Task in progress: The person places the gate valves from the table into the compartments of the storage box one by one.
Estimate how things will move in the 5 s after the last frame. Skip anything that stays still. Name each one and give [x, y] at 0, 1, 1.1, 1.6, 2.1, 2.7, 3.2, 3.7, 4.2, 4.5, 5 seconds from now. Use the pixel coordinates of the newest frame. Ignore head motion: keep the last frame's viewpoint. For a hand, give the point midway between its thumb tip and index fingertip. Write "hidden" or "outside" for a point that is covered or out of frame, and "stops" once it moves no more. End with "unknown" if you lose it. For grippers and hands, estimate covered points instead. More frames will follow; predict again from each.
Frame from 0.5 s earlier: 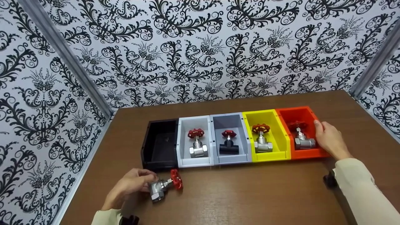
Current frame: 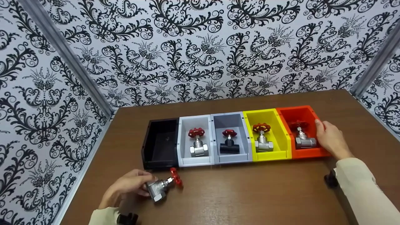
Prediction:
silver gate valve with red handwheel: [163, 185] [163, 184] [163, 184] [163, 184] [163, 183] [155, 169] [153, 149] [157, 145] [161, 141] [164, 138] [167, 139]
left hand: [159, 183] [161, 185] [161, 186] [162, 186] [161, 186] [154, 172] [152, 153] [156, 149] [159, 145] [161, 143] [164, 143]

